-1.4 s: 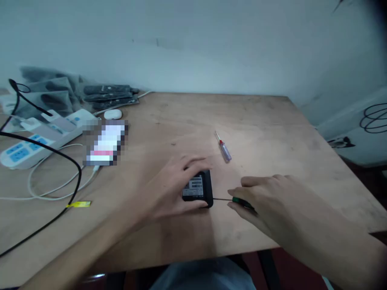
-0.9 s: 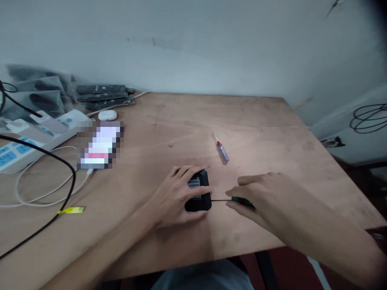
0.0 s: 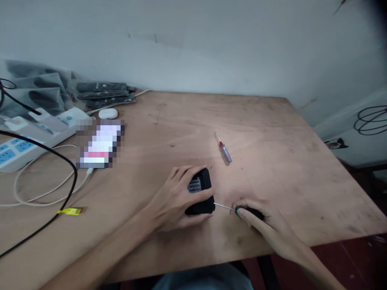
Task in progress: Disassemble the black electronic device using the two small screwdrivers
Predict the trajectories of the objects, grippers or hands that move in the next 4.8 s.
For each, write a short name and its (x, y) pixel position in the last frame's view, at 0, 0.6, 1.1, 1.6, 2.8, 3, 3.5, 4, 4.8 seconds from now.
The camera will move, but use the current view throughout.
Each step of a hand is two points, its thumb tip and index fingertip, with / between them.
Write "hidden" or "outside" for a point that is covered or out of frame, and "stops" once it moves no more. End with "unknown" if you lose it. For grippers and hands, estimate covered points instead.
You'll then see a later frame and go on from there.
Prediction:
green and black screwdriver: (238, 211) (238, 213) (256, 164) (232, 138) (228, 142) stops
left hand: (209, 213)/(216, 191) (210, 213)/(214, 191) (208, 212)/(215, 191) (208, 213)/(214, 189) (209, 211)/(213, 177) (210, 211)/(212, 174) (206, 205)/(207, 172) (203, 206)/(204, 176) (202, 219)/(193, 165)
right hand: (236, 210)/(233, 216) (235, 211)/(233, 219) (259, 162)/(250, 166) (235, 146)/(228, 144) (232, 145)/(227, 142) (227, 146)/(222, 140) (208, 157)/(199, 162) (199, 176)/(189, 173) (205, 172)/(198, 171)

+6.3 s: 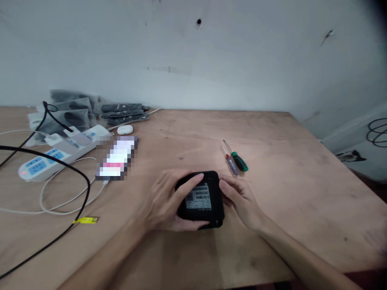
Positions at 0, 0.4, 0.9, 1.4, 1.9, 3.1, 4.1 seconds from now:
black device cover with label and metal plate: (198, 197) (181, 169) (172, 164) stops
black device base with green circuit board: (202, 205) (202, 205) (202, 205) (202, 205) (202, 204) (206, 199) (204, 195)
left hand: (206, 217)/(203, 176) (192, 183)/(172, 150) (183, 170)/(166, 151) (181, 170)/(165, 150) (183, 170)/(161, 147) (179, 168)/(157, 146) (182, 169)/(158, 148)
right hand: (218, 180)/(206, 185) (211, 180)/(207, 180) (211, 185)/(209, 188) (211, 184)/(209, 187) (211, 183)/(209, 184) (214, 179)/(209, 177) (215, 182)/(209, 171)

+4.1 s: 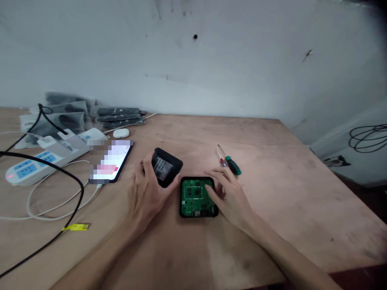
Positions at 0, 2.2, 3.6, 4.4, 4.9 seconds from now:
black device cover with label and metal plate: (165, 168) (181, 192) (182, 201) (202, 206) (201, 212)
black device base with green circuit board: (198, 197) (197, 164) stops
left hand: (178, 173)/(155, 151) (194, 216)/(180, 174) (198, 239)/(178, 183) (197, 213)/(202, 180) (196, 219)/(206, 192)
right hand: (209, 185)/(204, 174) (204, 177)/(198, 175) (197, 174)/(194, 183) (213, 185)/(204, 191) (227, 171)/(228, 170)

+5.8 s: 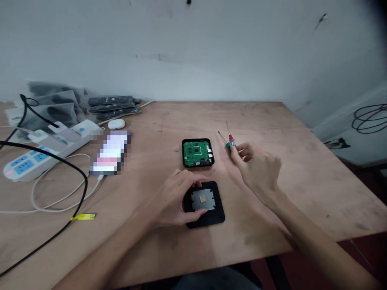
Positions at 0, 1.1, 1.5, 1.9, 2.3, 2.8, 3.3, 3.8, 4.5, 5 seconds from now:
clear purple and red screwdriver: (232, 142) (230, 171) (236, 169) (234, 168) (224, 175) (222, 174) stops
left hand: (204, 210)/(209, 182) (202, 225)/(204, 193) (202, 224)/(205, 192) stops
right hand: (234, 148)/(237, 153) (237, 151)/(238, 183) (243, 157)/(242, 183) (239, 159)/(239, 185) (229, 169)/(229, 192) (229, 168)/(228, 192) (229, 169)/(227, 193) (226, 171)/(222, 191) (229, 164)/(224, 187) (228, 173)/(222, 179)

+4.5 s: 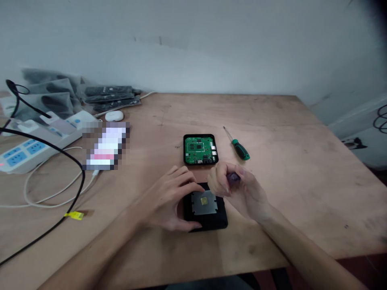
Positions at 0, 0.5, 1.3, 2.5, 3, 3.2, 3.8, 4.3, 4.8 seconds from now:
right hand: (237, 165)/(230, 191) (236, 175)/(227, 182) (235, 178)/(229, 182) (239, 160)/(235, 195) (236, 167)/(231, 190) (244, 158)/(235, 195) (235, 165)/(236, 196) (236, 172)/(227, 184) (240, 171)/(229, 182)

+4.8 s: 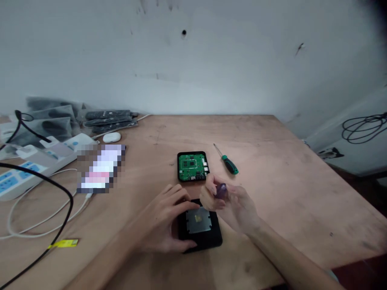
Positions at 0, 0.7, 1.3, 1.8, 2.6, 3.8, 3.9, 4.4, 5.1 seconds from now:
clear purple and red screwdriver: (220, 193) (220, 195) (219, 195) (223, 191) (221, 196) (223, 195) (224, 195) (228, 189) (232, 185)
left hand: (194, 246)/(201, 210) (196, 247)/(201, 210) (196, 247)/(201, 210) (198, 254)/(202, 210) (198, 242)/(201, 208) (197, 231)/(201, 208) (196, 226)/(201, 207) (198, 214)/(198, 208) (182, 194)/(191, 186)
right hand: (226, 186)/(218, 197) (223, 185)/(217, 200) (224, 184)/(219, 201) (224, 180)/(227, 202) (228, 189)/(218, 198) (227, 178)/(222, 207) (229, 174)/(227, 210) (229, 174)/(234, 197) (234, 171)/(236, 192)

